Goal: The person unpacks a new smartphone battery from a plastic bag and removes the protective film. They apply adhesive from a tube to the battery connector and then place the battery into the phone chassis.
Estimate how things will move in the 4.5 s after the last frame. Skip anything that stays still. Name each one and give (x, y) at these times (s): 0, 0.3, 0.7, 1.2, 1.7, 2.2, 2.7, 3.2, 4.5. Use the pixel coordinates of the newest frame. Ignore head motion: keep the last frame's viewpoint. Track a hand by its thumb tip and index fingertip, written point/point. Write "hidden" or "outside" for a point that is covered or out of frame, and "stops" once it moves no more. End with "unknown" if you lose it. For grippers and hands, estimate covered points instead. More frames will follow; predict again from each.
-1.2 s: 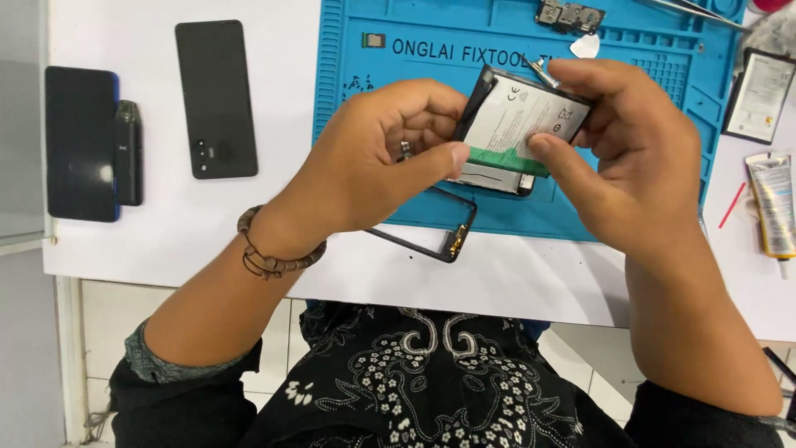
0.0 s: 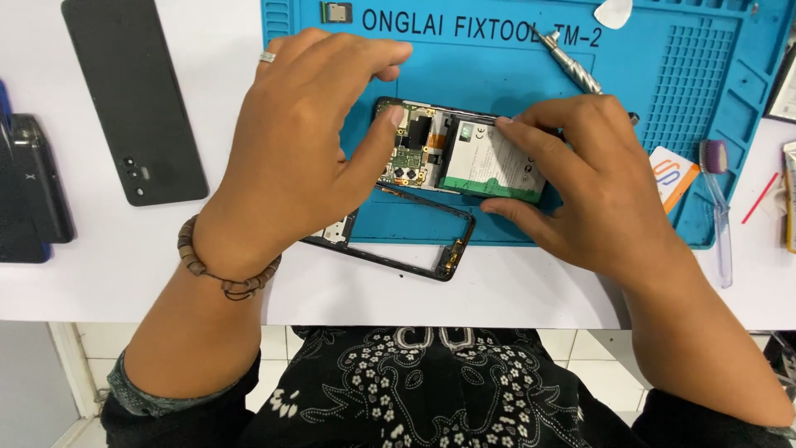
white and green smartphone battery: (494, 158) (492, 157) (485, 154) (484, 155) (482, 154) (482, 154) (482, 157) (480, 157) (451, 159)
left hand: (392, 105)/(405, 58) (402, 118)/(419, 62) (424, 152)/(441, 82) (453, 163)/(451, 79) (451, 161)/(449, 82) (446, 167)/(449, 81) (443, 190)/(455, 91) (447, 189)/(453, 97) (384, 140)/(405, 144)
right hand: (478, 203)/(504, 123) (476, 201)/(498, 122) (467, 197)/(488, 119) (467, 188)/(485, 121) (468, 198)/(480, 122) (472, 199)/(487, 122) (524, 185)/(528, 142) (517, 173)/(517, 148) (445, 148)/(445, 147)

